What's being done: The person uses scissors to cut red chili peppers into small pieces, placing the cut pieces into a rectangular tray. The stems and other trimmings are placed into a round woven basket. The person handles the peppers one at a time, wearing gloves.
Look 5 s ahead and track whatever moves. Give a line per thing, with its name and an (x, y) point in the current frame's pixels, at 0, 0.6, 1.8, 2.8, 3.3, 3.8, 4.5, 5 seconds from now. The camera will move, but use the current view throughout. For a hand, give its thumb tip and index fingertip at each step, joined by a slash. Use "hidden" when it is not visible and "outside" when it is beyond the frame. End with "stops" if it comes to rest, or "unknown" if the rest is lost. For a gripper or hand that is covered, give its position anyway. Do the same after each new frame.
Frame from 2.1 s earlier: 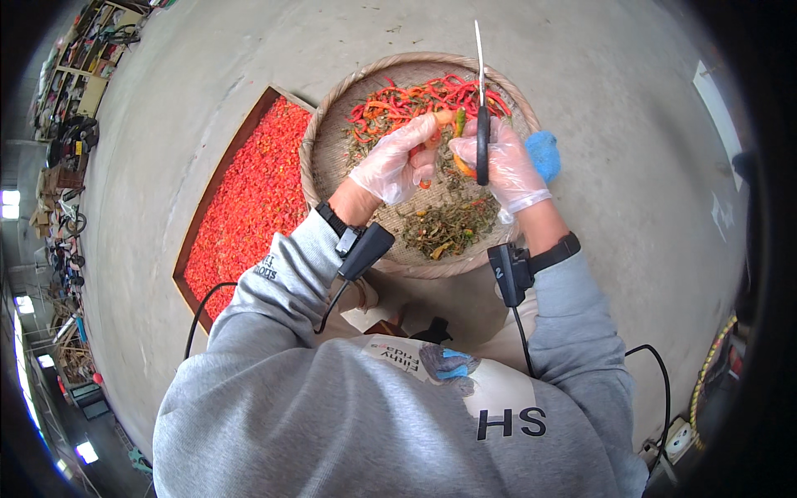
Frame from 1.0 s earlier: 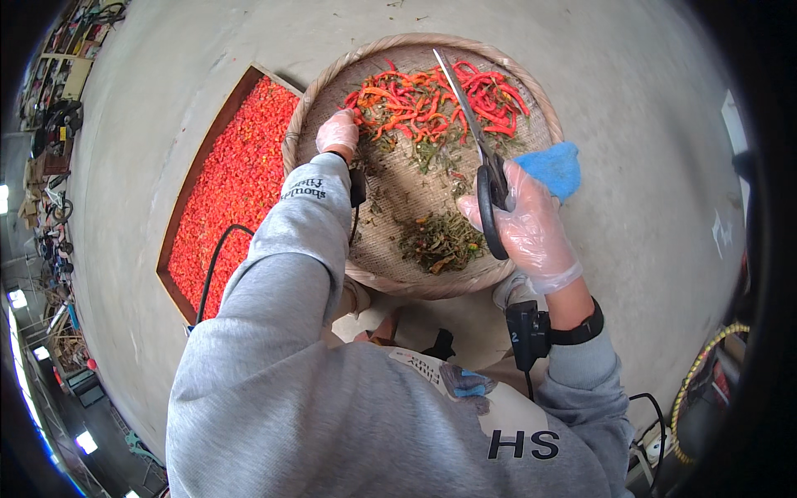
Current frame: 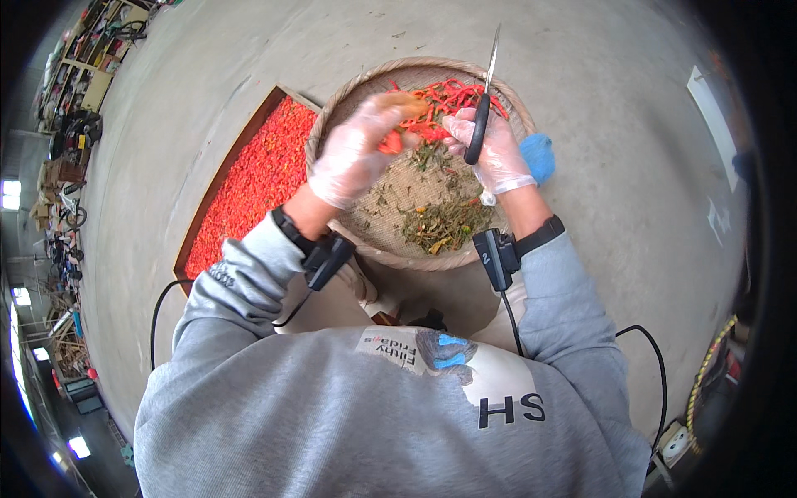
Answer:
black-handled scissors: (484, 102) (453, 165) (467, 124) (474, 119) (444, 152) (429, 161) (438, 157) (469, 120)
bunch of red and orange chili peppers: (396, 118) (376, 129) (360, 142) (386, 120) (358, 138) (357, 140) (356, 139) (393, 142)
left hand: (411, 135)/(417, 107) (381, 113)/(387, 120) (374, 131)/(383, 126) (401, 122)/(403, 124) (383, 129)/(386, 137) (376, 140)/(375, 143) (378, 138)/(378, 138) (396, 146)/(399, 140)
right hand: (451, 116)/(457, 115) (448, 179)/(459, 181) (461, 136)/(452, 148) (470, 128)/(458, 138) (442, 174)/(439, 176) (434, 195)/(459, 177) (442, 184)/(461, 181) (468, 128)/(457, 136)

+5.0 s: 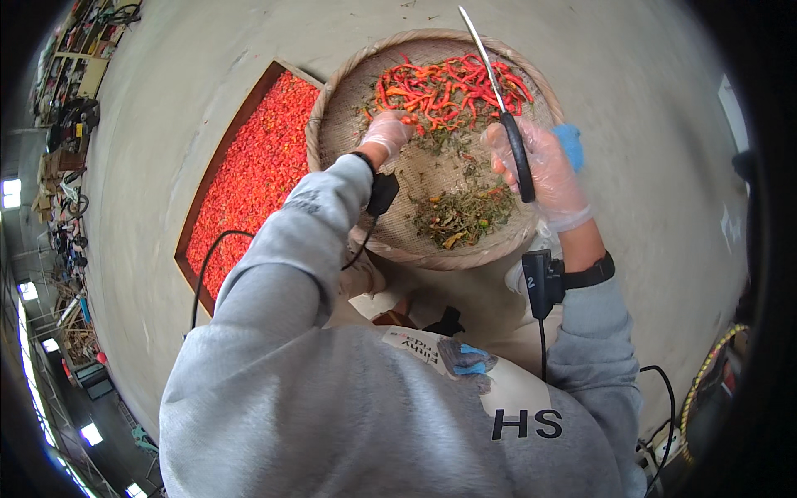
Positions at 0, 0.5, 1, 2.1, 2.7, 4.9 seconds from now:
black-handled scissors: (504, 113) (518, 111) (461, 149) (456, 160) (500, 121) (472, 140)
bunch of red and orange chili peppers: (405, 122) (396, 102) (358, 128) (377, 141) (378, 122) (362, 135)
left hand: (408, 127)/(411, 119) (401, 121)/(399, 109) (370, 109)/(376, 119) (391, 124)/(399, 121) (384, 121)/(390, 117) (377, 121)/(382, 117)
right hand: (503, 124)/(487, 131) (515, 126)/(498, 131) (460, 188)/(479, 179) (456, 191)/(469, 190) (495, 140)/(483, 145) (471, 151)/(459, 164)

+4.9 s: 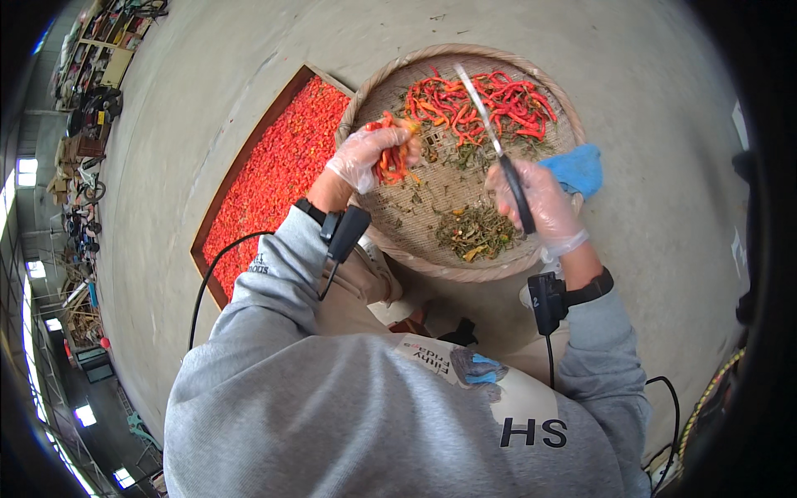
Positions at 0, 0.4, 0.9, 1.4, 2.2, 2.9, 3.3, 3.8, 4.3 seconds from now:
black-handled scissors: (501, 156) (531, 143) (525, 144) (525, 148) (544, 88) (513, 105) (518, 94) (483, 157) (460, 181)
bunch of red and orange chili peppers: (394, 144) (399, 109) (409, 123) (417, 114) (434, 116) (447, 148) (436, 135) (373, 138) (396, 159)
left hand: (409, 131)/(413, 128) (404, 109)/(403, 111) (418, 115)/(411, 123) (423, 106)/(421, 109) (457, 103)/(451, 103) (470, 153)/(465, 140) (469, 144)/(467, 125) (391, 120)/(395, 120) (413, 144)/(413, 150)
right hand: (500, 166)/(487, 178) (520, 178)/(515, 164) (514, 169)/(511, 172) (511, 166)/(512, 174) (510, 114)/(525, 117) (487, 141)/(498, 130) (487, 124)/(506, 117) (480, 173)/(471, 176) (452, 211)/(465, 208)

